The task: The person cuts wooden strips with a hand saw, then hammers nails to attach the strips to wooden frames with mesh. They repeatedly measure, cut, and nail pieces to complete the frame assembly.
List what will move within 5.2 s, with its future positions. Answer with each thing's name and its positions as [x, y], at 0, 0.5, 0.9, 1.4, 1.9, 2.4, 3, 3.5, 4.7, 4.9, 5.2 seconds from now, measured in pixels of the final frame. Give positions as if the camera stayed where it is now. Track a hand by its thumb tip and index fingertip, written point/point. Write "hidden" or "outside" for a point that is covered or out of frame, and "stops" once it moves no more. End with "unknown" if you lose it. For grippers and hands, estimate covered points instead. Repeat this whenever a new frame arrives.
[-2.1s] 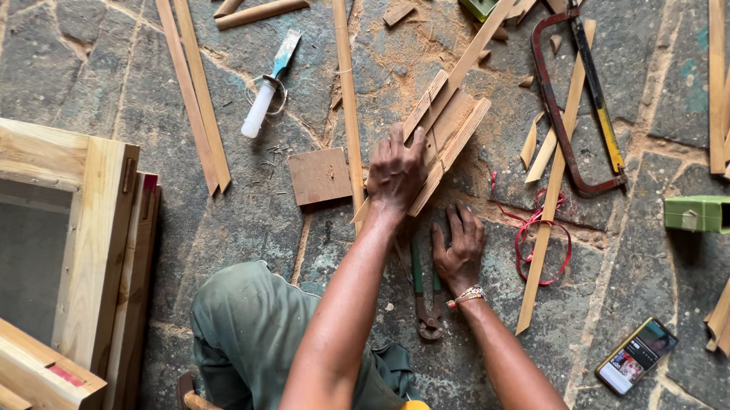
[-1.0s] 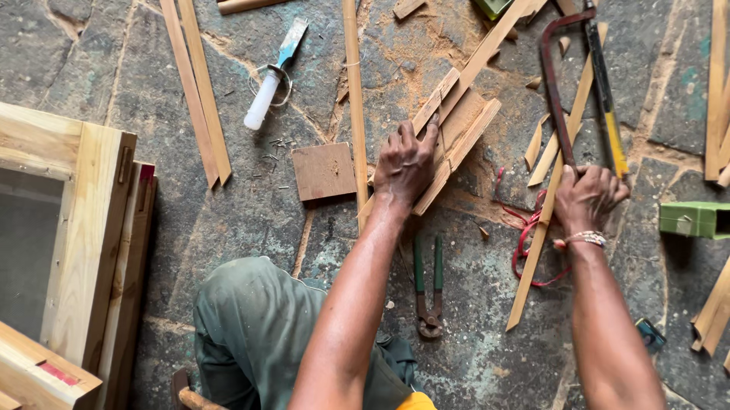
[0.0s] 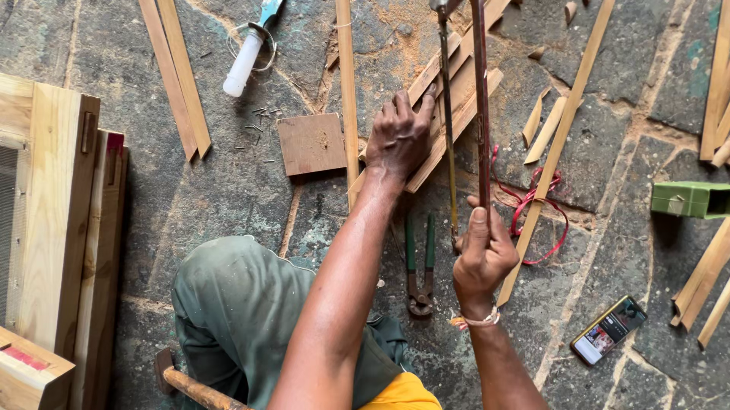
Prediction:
hacksaw with red frame: [468, 114] [458, 117] [455, 116] [458, 121] [454, 125] [449, 133] [451, 125] [443, 126] [439, 125] [437, 125] [436, 109]
right hand: [479, 211]/[474, 197] [474, 213]/[470, 197] [474, 218]/[474, 197] [472, 222]/[465, 202] [473, 221]/[471, 198] [476, 225]/[483, 196] [468, 220]/[475, 194] [470, 211]/[476, 183] [476, 209]/[476, 181] [475, 209]/[476, 182] [471, 181]/[471, 156]

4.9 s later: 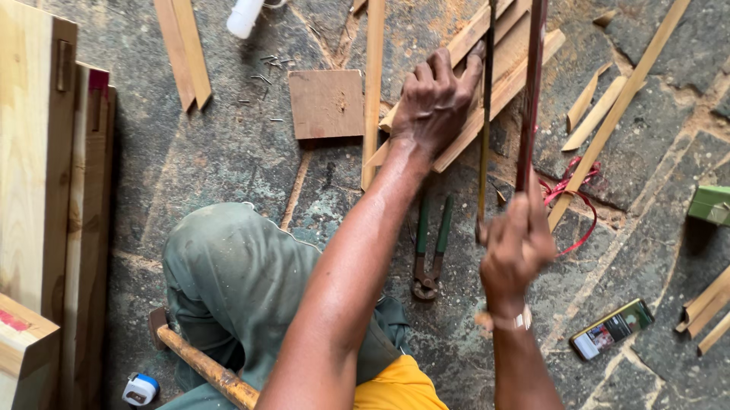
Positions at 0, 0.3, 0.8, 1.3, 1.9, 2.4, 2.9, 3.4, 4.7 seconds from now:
hacksaw with red frame: [513, 97] [513, 76] [519, 78] [516, 82] [518, 66] [511, 94] [516, 37] [521, 53] hidden
rounded wooden beading strip: [473, 57] [469, 55] [472, 51] [471, 51] [470, 52] [467, 43] [471, 49] [472, 42] outside
left hand: [462, 74]/[471, 47] [456, 69]/[466, 41] [461, 69]/[477, 36] [461, 65]/[472, 35] [453, 70]/[468, 44] [447, 52]/[463, 20] [456, 64]/[470, 37] [466, 58]/[476, 25] outside
right hand: [522, 200]/[528, 168] [524, 167]/[529, 135] [525, 177]/[536, 145] [525, 196]/[533, 164] [519, 173]/[537, 141] [516, 191]/[526, 165] [526, 96]/[540, 61] [528, 143]/[539, 110] outside

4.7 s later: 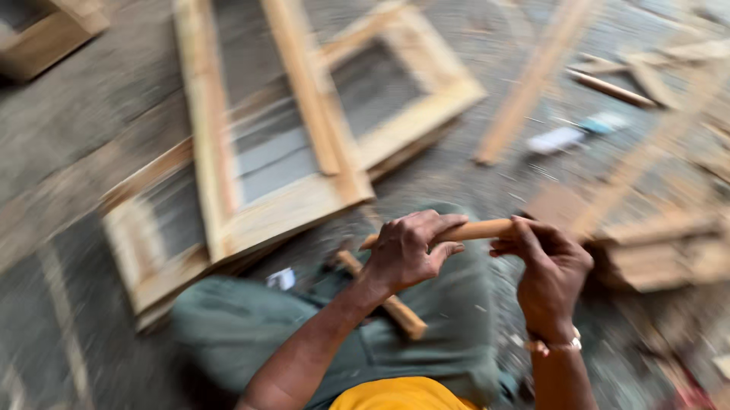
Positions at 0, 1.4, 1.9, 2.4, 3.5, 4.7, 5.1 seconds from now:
rounded wooden beading strip: [462, 232] [291, 199] [289, 200] [291, 200] [274, 195] [275, 198] [282, 200]
left hand: [458, 248]/[461, 215] [282, 200]/[282, 188] [283, 200]/[283, 190] [284, 199]/[281, 187] [281, 193]/[279, 184] [280, 202]/[277, 183] [290, 208]/[287, 188]
right hand: [518, 220]/[510, 217] [345, 184]/[342, 177] [338, 184]/[334, 178] [339, 181]/[336, 173] [305, 194]/[298, 182] [303, 194]/[298, 182] [297, 200]/[295, 187]

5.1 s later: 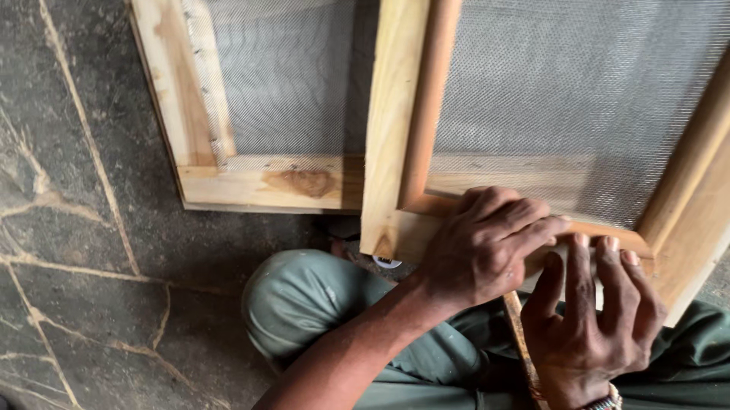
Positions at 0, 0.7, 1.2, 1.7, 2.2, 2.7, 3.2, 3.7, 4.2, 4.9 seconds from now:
rounded wooden beading strip: [525, 222] [541, 229] [537, 226] [561, 227] [576, 222] [578, 225] [559, 222] [571, 224] [565, 214] [563, 217]
hammer with wooden handle: [519, 330] [519, 330] [519, 330] [519, 330] [519, 330] [519, 330] [519, 330] [519, 330] [519, 330] [556, 341]
small nail: hidden hidden hidden hidden hidden hidden hidden outside [664, 217] [663, 227]
left hand: [523, 241]/[561, 220] [610, 226]/[621, 214] [622, 247]/[640, 233] [639, 236]/[664, 235] [634, 232]/[669, 226] [650, 236]/[677, 234] [646, 241]/[659, 233] [669, 232]/[708, 215] [650, 226]/[693, 213] [652, 227]/[694, 222]
right hand: [568, 262]/[585, 241] [540, 271]/[590, 233] [529, 276]/[579, 237] outside outside outside outside outside [672, 233]/[677, 214] outside/[606, 402]

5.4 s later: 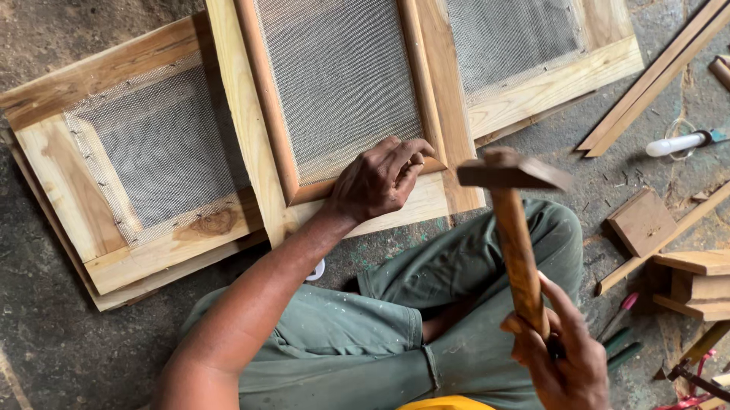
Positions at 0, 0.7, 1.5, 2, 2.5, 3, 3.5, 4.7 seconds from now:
rounded wooden beading strip: [366, 179] [362, 179] [356, 182] [353, 184] [349, 183] [349, 189] [352, 185] [375, 173]
hammer with wooden handle: [519, 256] [471, 229] [476, 230] [463, 229] [489, 221] [476, 222] [463, 225] [465, 287]
small nail: [422, 161] [413, 162] [409, 169] [405, 170] [403, 168] hidden hidden hidden
left hand: [416, 163]/[426, 147] [414, 164]/[414, 142] [399, 172]/[412, 136] [394, 172]/[408, 139] [390, 176]/[404, 131] [387, 172]/[396, 119] [380, 179]/[401, 119] [399, 160]/[412, 111]
right hand: [517, 328]/[541, 279] [490, 293]/[497, 257] [487, 287]/[499, 256] [490, 295]/[499, 265] [497, 284]/[511, 260] [492, 278]/[505, 250] [492, 279]/[495, 256] [609, 234]/[603, 243]

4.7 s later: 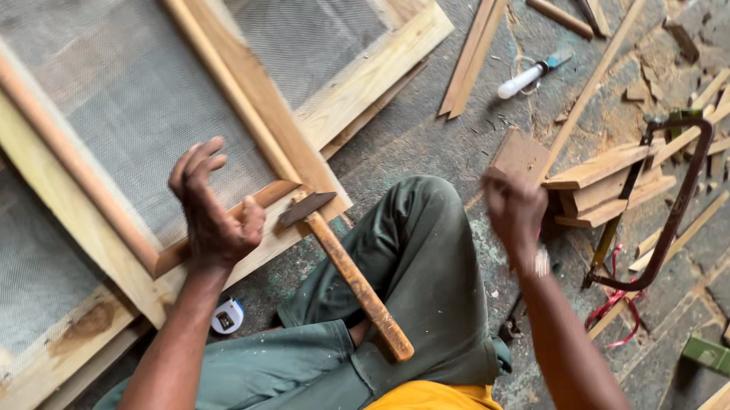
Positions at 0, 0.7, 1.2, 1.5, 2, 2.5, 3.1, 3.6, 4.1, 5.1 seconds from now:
hammer with wooden handle: [354, 277] [354, 277] [354, 277] [354, 277] [354, 277] [354, 277] [366, 270] [329, 275] [258, 296] [257, 289]
small nail: hidden [477, 159] [388, 225] [326, 246] [282, 245] [191, 262] [183, 275] [179, 273] [172, 270] [173, 276]
left hand: [244, 203]/[220, 159] [260, 195]/[233, 157] [262, 197]/[247, 178] [253, 200]/[243, 187] [280, 247]/[273, 238] [184, 255]/[182, 250] [181, 276]/[174, 277] [179, 275]/[169, 276] [176, 274]/[165, 279] [173, 278]/[166, 280]
right hand: [489, 175]/[490, 184] [482, 152]/[482, 157] [401, 221]/[399, 201] [346, 233]/[339, 226] [293, 247]/[288, 232] [294, 247]/[291, 227] [357, 308]/[362, 279] [343, 325]/[337, 276] [301, 326]/[271, 300] [306, 319]/[272, 297]

